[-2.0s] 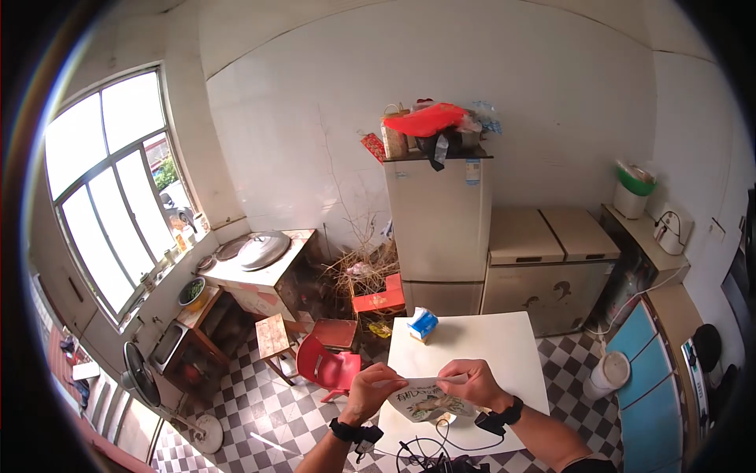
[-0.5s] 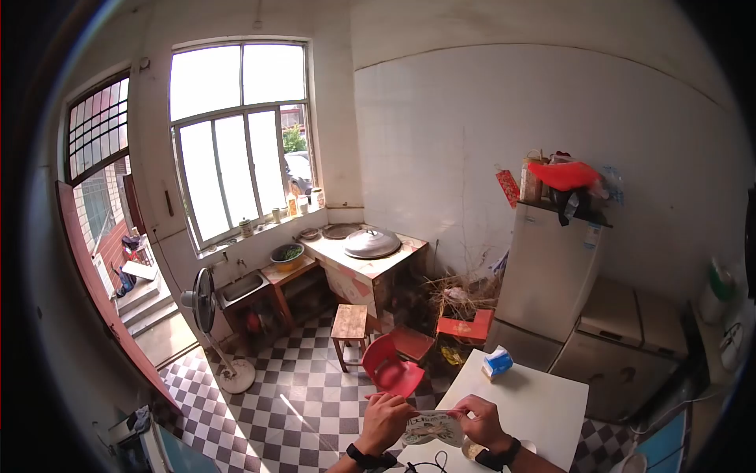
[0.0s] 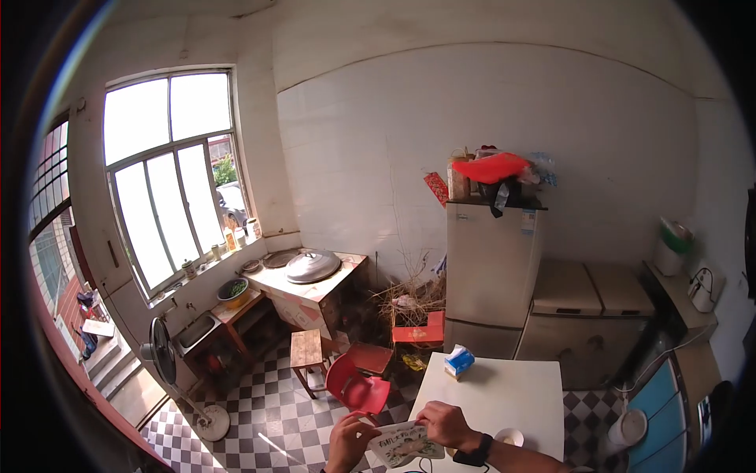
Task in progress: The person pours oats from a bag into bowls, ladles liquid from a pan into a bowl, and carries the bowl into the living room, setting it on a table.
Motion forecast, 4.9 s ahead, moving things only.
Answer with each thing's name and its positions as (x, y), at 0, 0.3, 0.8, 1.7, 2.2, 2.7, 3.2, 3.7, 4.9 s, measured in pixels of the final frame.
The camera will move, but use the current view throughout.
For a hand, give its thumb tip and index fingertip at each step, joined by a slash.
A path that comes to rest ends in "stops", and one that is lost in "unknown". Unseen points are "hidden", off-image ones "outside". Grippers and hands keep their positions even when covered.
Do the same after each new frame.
white printed oats bag: (405, 443) (402, 448) (404, 450) (416, 457) (425, 448) (462, 431) (506, 388) (501, 393) (542, 397)
left hand: (373, 432)/(378, 426) (376, 432)/(378, 430) (384, 434)/(381, 432) (394, 435)/(394, 436) (423, 443)/(425, 439) (432, 425)/(428, 422) (445, 407)/(439, 388) outside unknown
right hand: (421, 421)/(421, 420) (418, 427)/(420, 425) (420, 432)/(419, 431) (430, 436)/(428, 436) (439, 446)/(436, 442) (498, 417)/(494, 414) (534, 374)/(534, 374) (512, 400)/(513, 400) unknown

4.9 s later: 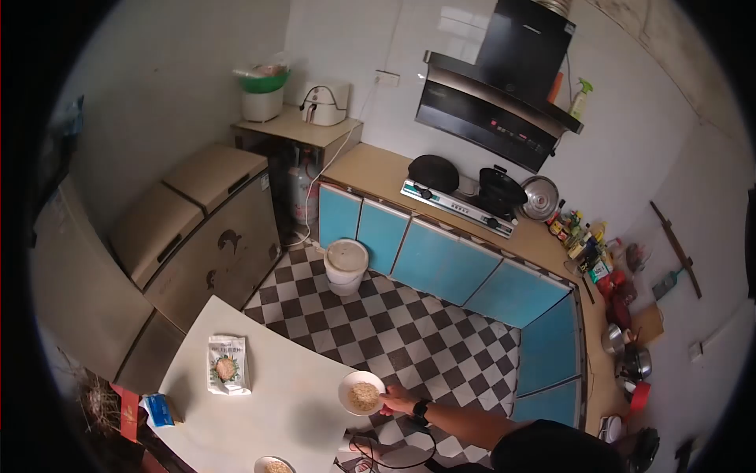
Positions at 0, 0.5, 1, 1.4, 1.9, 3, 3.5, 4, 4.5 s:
white bowl of oats: hidden hidden hidden (574, 302) (563, 267) (556, 249) stops
white bowl of oats: (274, 467) (389, 402) (482, 322) (526, 274) (531, 247) (528, 235) stops

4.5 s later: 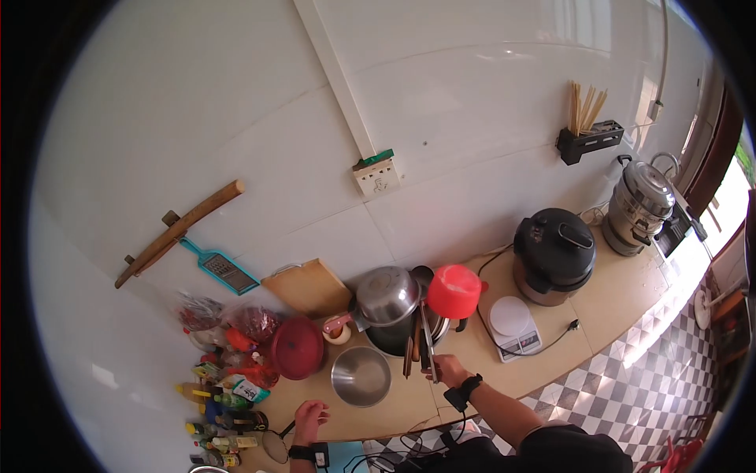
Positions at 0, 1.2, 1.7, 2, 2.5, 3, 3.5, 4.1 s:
metal ladle with black handle: (423, 331) (416, 326) (424, 303) (399, 307) (321, 398) outside outside outside
left hand: (316, 404)/(320, 403) (396, 380)/(396, 384) (335, 417)/(335, 415) (319, 472)/(325, 471) outside outside unknown
right hand: (433, 357)/(426, 361) (403, 345)/(404, 345) (415, 347)/(424, 345) (419, 357)/(410, 355) (367, 421)/(362, 442) outside outside outside

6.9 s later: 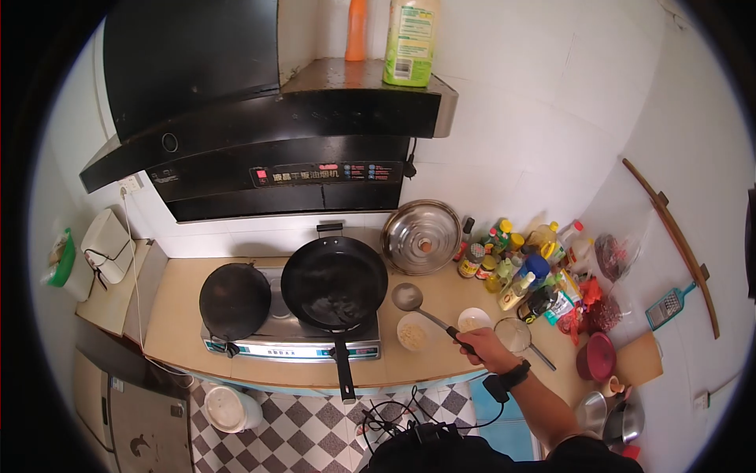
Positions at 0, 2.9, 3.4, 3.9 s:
metal ladle with black handle: (436, 320) hidden hidden (457, 337)

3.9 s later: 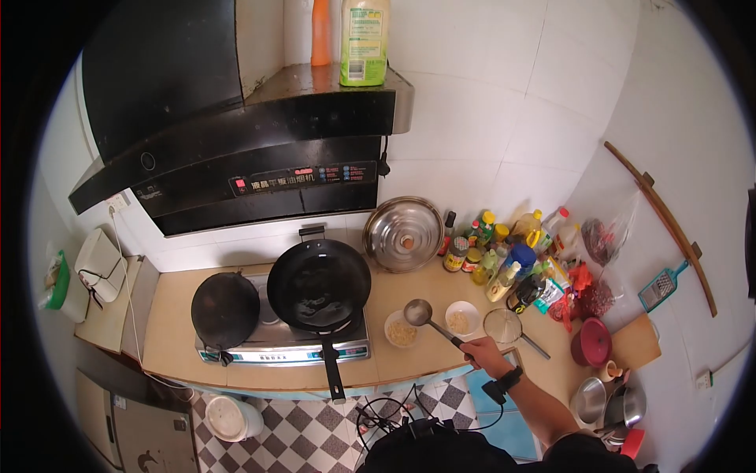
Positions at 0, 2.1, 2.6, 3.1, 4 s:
metal ladle with black handle: (442, 331) hidden hidden (415, 313) (438, 323)

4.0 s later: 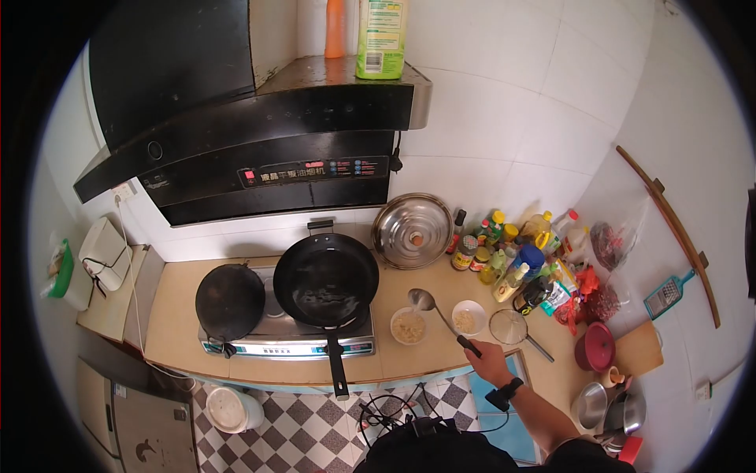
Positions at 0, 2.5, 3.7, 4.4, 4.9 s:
metal ladle with black handle: (445, 322) (419, 307) (441, 326) (364, 301) (354, 307)
left hand: (327, 457)/(327, 459) outside (320, 461)/(322, 460) (325, 468)/(327, 467) outside
right hand: (467, 352)/(468, 344) (454, 321)/(452, 330) (467, 353)/(469, 343) (381, 312)/(385, 310) (375, 314)/(380, 318)

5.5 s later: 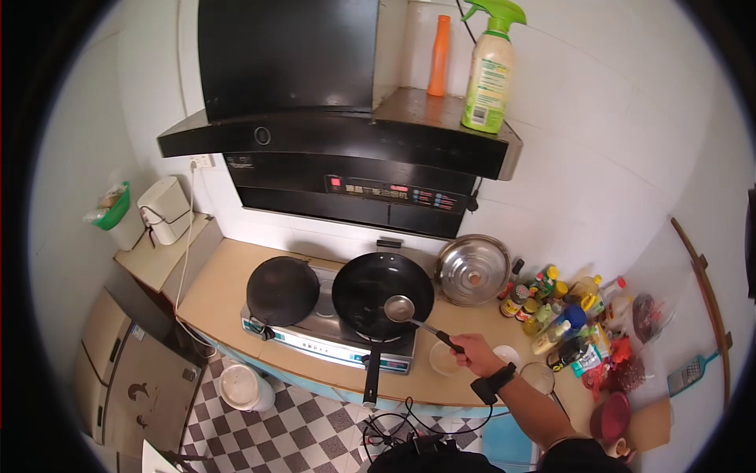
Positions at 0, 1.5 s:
metal ladle with black handle: (425, 326) (480, 362)
right hand: (453, 339)/(453, 344) (499, 389)/(503, 380)

